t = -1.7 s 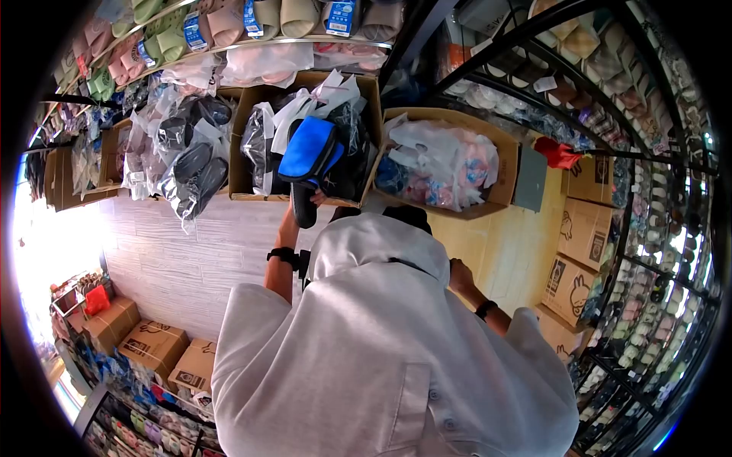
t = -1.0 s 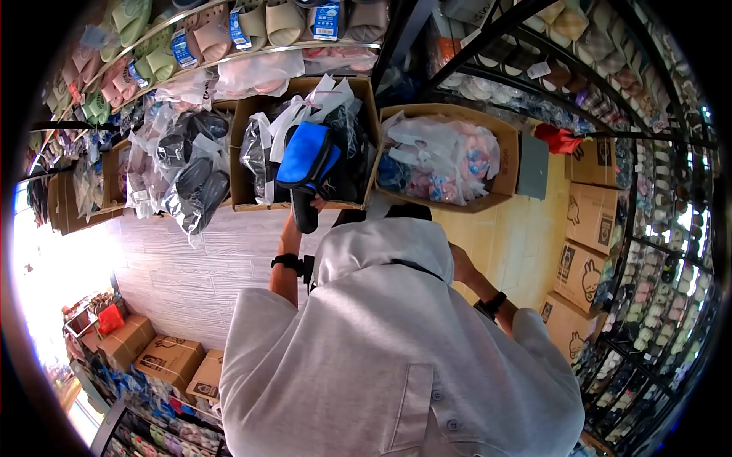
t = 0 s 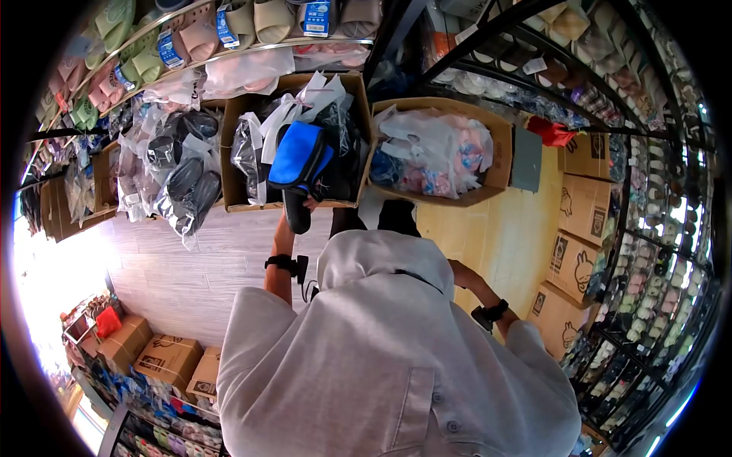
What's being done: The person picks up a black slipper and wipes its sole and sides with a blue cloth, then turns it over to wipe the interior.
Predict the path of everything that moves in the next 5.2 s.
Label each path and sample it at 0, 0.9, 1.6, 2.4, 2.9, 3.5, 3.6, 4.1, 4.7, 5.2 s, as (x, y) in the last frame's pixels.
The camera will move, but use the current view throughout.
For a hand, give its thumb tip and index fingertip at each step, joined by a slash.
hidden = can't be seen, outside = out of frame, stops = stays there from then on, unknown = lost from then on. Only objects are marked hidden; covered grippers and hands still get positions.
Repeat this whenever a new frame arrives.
black ribbed slipper: (297, 209) (292, 209) (292, 204) (296, 205) (297, 205) (296, 206) (296, 206) (301, 200) (339, 177) (454, 110)
folded blue and black cloth: (300, 157) (295, 158) (292, 154) (296, 155) (298, 154) (298, 154) (299, 153) (311, 145) (400, 128) (569, 199)
left hand: (291, 187)/(308, 187) (297, 178)/(316, 180) (298, 177)/(312, 178) (298, 190)/(306, 190) (296, 182)/(311, 181) (293, 183)/(308, 183) (293, 183)/(309, 184) (299, 170)/(323, 172) (324, 130)/(340, 124) (426, 129)/(411, 124)
right hand: (431, 269)/(430, 259) (459, 273)/(445, 277) (434, 270)/(439, 262) (436, 256)/(434, 245) (435, 250)/(433, 240) (467, 234)/(448, 242) (462, 239)/(450, 246) (411, 188)/(420, 159) (368, 175)/(352, 138) (530, 215)/(563, 186)

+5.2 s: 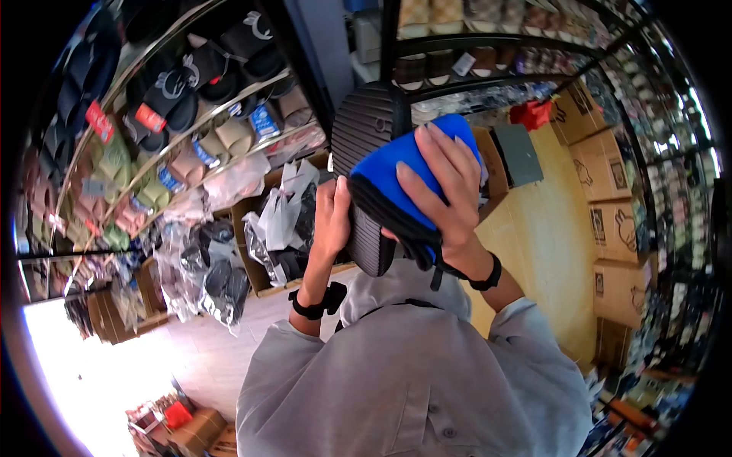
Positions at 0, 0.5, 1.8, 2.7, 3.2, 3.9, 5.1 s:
black ribbed slipper: (366, 154) (475, 209) (509, 263) (518, 300) (523, 302) (525, 298) (516, 298)
folded blue and black cloth: (414, 181) (554, 253) (532, 339) (567, 362) (565, 364) (509, 372) (556, 371)
left hand: (343, 183)/(343, 182) (465, 203)/(452, 213) (487, 259)/(479, 279) (509, 298)/(506, 295) (518, 300)/(508, 296) (512, 283)/(510, 297) (513, 293)/(510, 284)
right hand: (388, 213)/(380, 177) (512, 255)/(552, 234) (513, 350)/(514, 344) (536, 372)/(554, 371) (539, 367)/(554, 371) (488, 384)/(488, 384) (527, 379)/(540, 377)

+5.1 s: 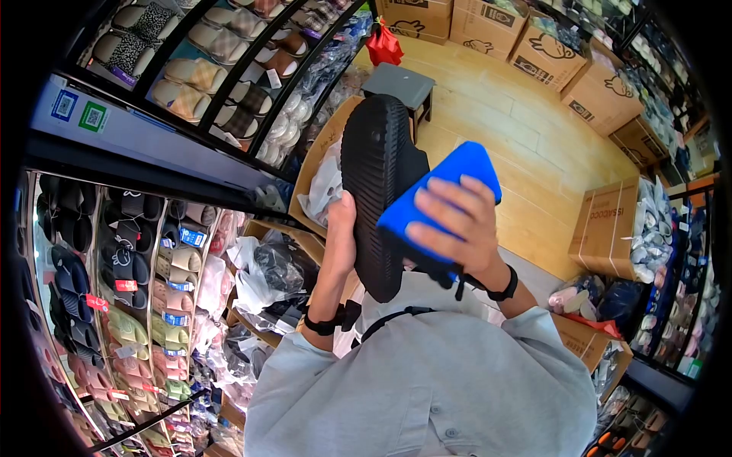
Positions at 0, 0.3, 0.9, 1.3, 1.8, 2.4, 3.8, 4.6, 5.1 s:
black ribbed slipper: (375, 189) (379, 180) (367, 179) (369, 184) (388, 202) (401, 177) (399, 208) (396, 181) (387, 174)
folded blue and black cloth: (439, 209) (401, 270) (401, 262) (449, 198) (460, 199) (430, 225) (463, 198) (430, 222) (426, 219)
left hand: (338, 189)/(373, 183) (335, 172)/(380, 168) (332, 176)/(361, 163) (332, 175)/(371, 171) (350, 182)/(388, 192) (350, 189)/(375, 207) (365, 206)/(389, 200) (358, 197)/(376, 203) (347, 183)/(381, 186)
right hand: (416, 249)/(395, 233) (394, 302)/(367, 302) (390, 304)/(365, 304) (416, 223)/(416, 195) (415, 224)/(428, 186) (395, 254)/(382, 241) (424, 239)/(436, 222) (399, 259)/(383, 255) (410, 253)/(388, 246)

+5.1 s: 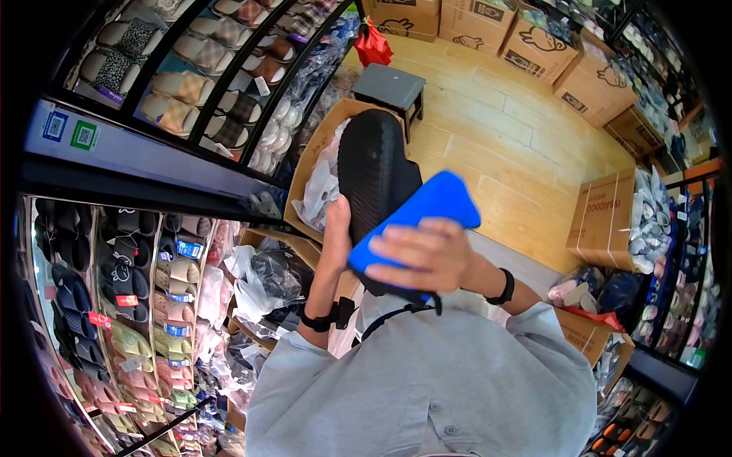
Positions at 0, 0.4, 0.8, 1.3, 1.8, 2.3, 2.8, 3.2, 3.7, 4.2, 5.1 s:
black ribbed slipper: (375, 183) (380, 191) (398, 196) (381, 189) (378, 187) (382, 188) (366, 187) (357, 200) (322, 180) (271, 139) (271, 157)
folded blue and black cloth: (413, 232) (405, 254) (416, 256) (413, 248) (409, 252) (403, 267) (398, 262) (403, 231) (329, 246) (268, 210) (240, 142)
left hand: (335, 194)/(370, 194) (341, 197)/(363, 203) (364, 203)/(379, 207) (337, 197)/(378, 197) (340, 201)/(377, 196) (334, 191)/(378, 191) (319, 192)/(366, 180) (316, 198)/(361, 195) (283, 191)/(323, 179) (238, 149)/(280, 140) (242, 146)/(279, 146)
right hand: (398, 266)/(375, 261) (391, 283)/(366, 280) (392, 283)/(375, 282) (391, 281)/(374, 279) (391, 284)/(373, 277) (388, 299)/(365, 299) (379, 291)/(358, 292) (382, 251)/(366, 233) (326, 276)/(302, 272) (263, 238)/(243, 232) (238, 166)/(220, 140)

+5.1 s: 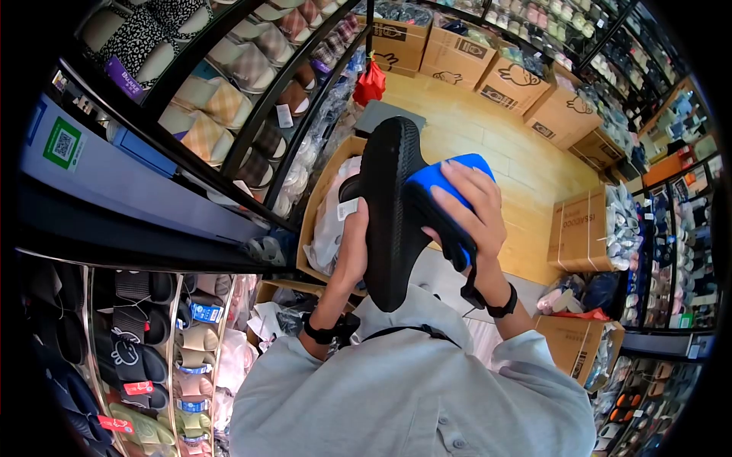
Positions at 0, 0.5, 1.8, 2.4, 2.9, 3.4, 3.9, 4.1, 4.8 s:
black ribbed slipper: (391, 211) (380, 204) (365, 203) (370, 196) (369, 196) (368, 194) (376, 192) (377, 195) (366, 196)
folded blue and black cloth: (450, 203) (418, 225) (374, 265) (378, 266) (382, 253) (385, 251) (398, 241) (409, 225) (415, 211)
left hand: (357, 195)/(390, 197) (353, 195)/(379, 212) (325, 196)/(364, 204) (335, 188)/(367, 192) (326, 189)/(366, 198) (329, 187)/(364, 192) (333, 183)/(365, 194) (340, 185)/(369, 199) (334, 190)/(356, 211)
right hand: (419, 229)/(424, 196) (389, 256)/(378, 239) (361, 286)/(340, 279) (367, 289)/(343, 284) (370, 276)/(349, 269) (374, 276)/(350, 271) (383, 266)/(364, 257) (395, 252)/(374, 242) (385, 240)/(372, 223)

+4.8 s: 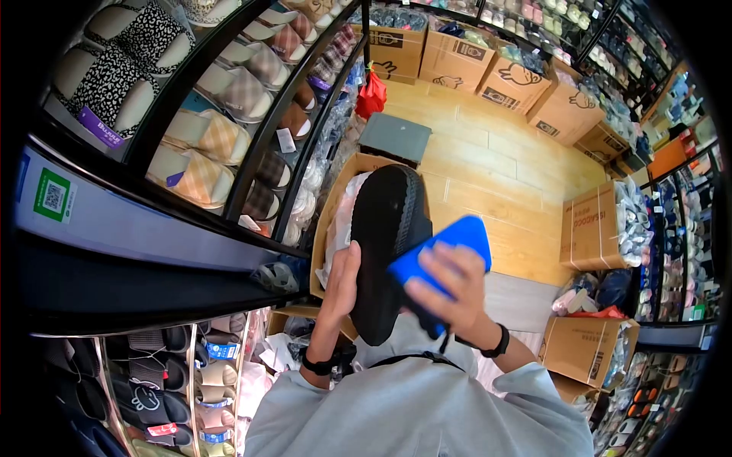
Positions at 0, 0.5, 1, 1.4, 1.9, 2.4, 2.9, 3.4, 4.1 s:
black ribbed slipper: (384, 240) (388, 237) (400, 244) (394, 259) (390, 267) (387, 271) (376, 274) (380, 267) (389, 251)
folded blue and black cloth: (443, 266) (438, 271) (441, 284) (453, 276) (450, 284) (448, 269) (438, 263) (454, 274) (455, 292)
left hand: (350, 237)/(374, 254) (352, 243)/(365, 260) (369, 256)/(374, 266) (371, 256)/(376, 273) (361, 262)/(374, 265) (359, 265)/(376, 265) (352, 265)/(367, 269) (361, 262)/(376, 260) (363, 254)/(383, 252)
right hand: (411, 296)/(398, 285) (404, 304)/(397, 292) (405, 316)/(391, 311) (411, 307)/(409, 297) (419, 308)/(416, 303) (409, 301)/(426, 270) (408, 294)/(410, 270) (417, 309)/(416, 294) (416, 325)/(421, 306)

